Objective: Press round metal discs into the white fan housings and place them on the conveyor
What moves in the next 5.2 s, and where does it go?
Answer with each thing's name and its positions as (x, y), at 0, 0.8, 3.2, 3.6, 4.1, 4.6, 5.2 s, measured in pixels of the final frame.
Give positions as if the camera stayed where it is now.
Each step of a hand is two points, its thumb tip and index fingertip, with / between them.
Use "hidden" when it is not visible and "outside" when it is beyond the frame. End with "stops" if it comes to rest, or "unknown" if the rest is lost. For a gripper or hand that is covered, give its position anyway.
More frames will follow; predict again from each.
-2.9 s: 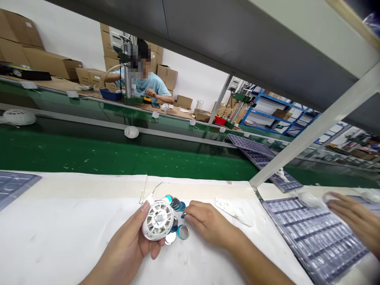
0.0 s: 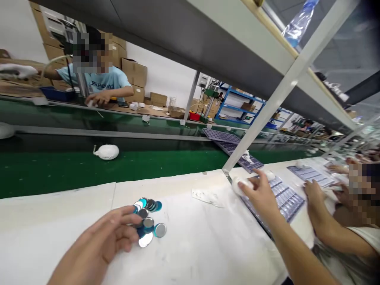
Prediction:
white fan housing: (242, 186) (109, 223) outside stops
white fan housing: hidden hidden (219, 193) (119, 223) (138, 233) (144, 241) (140, 244)
blue metal disc: hidden (157, 225) (107, 162) hidden hidden hidden hidden
blue metal disc: hidden (154, 248) (154, 248) (154, 248) (144, 244) (145, 246) (149, 243)
right hand: (236, 184)/(250, 171) (164, 228)/(160, 235) (215, 197)/(227, 175) (152, 247)/(154, 238) (146, 244)/(153, 243) (152, 245)/(152, 246) (148, 245)/(156, 246)

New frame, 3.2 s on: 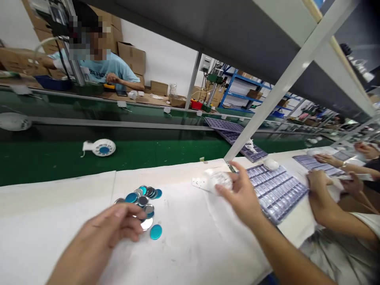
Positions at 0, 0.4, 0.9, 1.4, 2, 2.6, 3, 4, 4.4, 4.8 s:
white fan housing: (220, 182) (120, 208) (134, 218) (138, 226) (132, 230) (135, 240) (133, 246) (136, 253) (91, 184) (50, 120)
white fan housing: hidden hidden hidden (267, 175) (267, 175) (267, 175) (267, 175) (267, 175) (267, 175) (269, 162)
blue metal disc: (156, 232) (155, 231) (144, 228) (146, 231) (150, 228) (144, 247) (142, 254) (139, 269) hidden hidden
left hand: (134, 212)/(145, 209) (110, 197)/(126, 196) (125, 206)/(141, 200) (131, 211)/(145, 206) (144, 225)/(146, 209) unknown
right hand: (216, 185)/(230, 164) (154, 230)/(155, 222) (145, 229)/(153, 228) (152, 229)/(152, 231) (148, 229)/(157, 230) (144, 253)/(138, 214) (142, 254)/(139, 219) outside/(138, 224) (200, 191)/(201, 170) (265, 162)/(271, 159)

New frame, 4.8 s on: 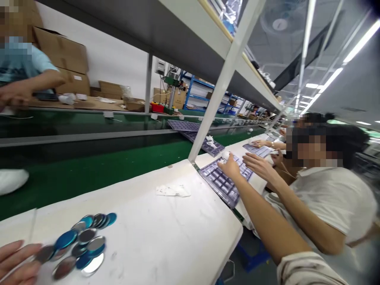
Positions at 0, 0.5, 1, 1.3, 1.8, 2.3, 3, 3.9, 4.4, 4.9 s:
white fan housing: (226, 158) (52, 263) (35, 279) (47, 278) (30, 279) (12, 282) (49, 284) outside outside outside
white fan housing: hidden hidden hidden hidden hidden hidden hidden hidden (240, 174) (169, 235)
blue metal disc: hidden hidden (109, 229) (100, 226) (94, 237) (119, 232) outside outside outside outside
right hand: (221, 159)/(226, 155) (68, 238)/(69, 212) (102, 228)/(95, 238) (94, 223)/(96, 234) (84, 248)/(75, 245) (126, 229)/(111, 237) outside unknown

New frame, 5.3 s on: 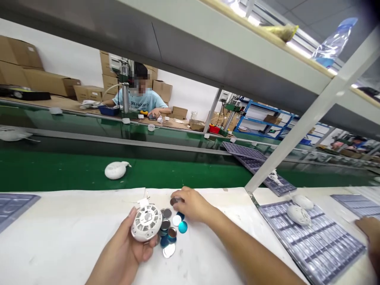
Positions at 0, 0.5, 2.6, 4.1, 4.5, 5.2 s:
white fan housing: (147, 223) (146, 225) (93, 164) stops
white fan housing: (299, 215) (299, 215) (287, 209) (164, 241) (166, 249) (150, 186)
blue metal disc: (175, 201) (175, 233) (136, 169) hidden hidden hidden
blue metal disc: hidden hidden hidden (172, 244) (165, 257) (148, 190)
right hand: (177, 203)/(172, 201) (175, 229)/(172, 226) (280, 215)/(285, 195) (173, 244)/(176, 247) (167, 252)/(165, 227) (238, 208)/(227, 198)

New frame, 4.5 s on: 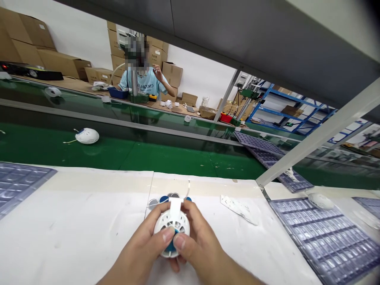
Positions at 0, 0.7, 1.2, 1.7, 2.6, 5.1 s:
white fan housing: (172, 231) (102, 167) (48, 118) stops
white fan housing: hidden hidden (330, 221) (259, 206) (165, 215) (134, 131)
blue metal disc: (172, 240) (155, 173) (150, 153) hidden hidden hidden
right hand: (174, 237)/(172, 211) (252, 201)/(239, 189) (338, 218)/(352, 214) (259, 214)/(272, 188) (194, 211)/(195, 212) (278, 189)/(297, 182)

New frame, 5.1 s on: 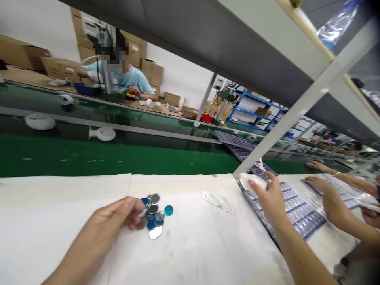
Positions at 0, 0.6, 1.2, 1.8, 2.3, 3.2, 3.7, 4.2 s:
white fan housing: (253, 183) (134, 218) (145, 230) (146, 242) (140, 240) (128, 135) stops
white fan housing: hidden hidden hidden hidden hidden hidden (291, 185) (219, 191)
blue metal disc: (169, 211) (166, 212) (156, 237) (154, 251) (144, 248) hidden hidden hidden
right hand: (247, 180)/(262, 172) (171, 214)/(169, 211) (159, 241)/(160, 241) (157, 253)/(156, 211) (160, 243)/(156, 210) (198, 197)/(190, 198) (287, 181)/(292, 181) (211, 196)/(228, 171)

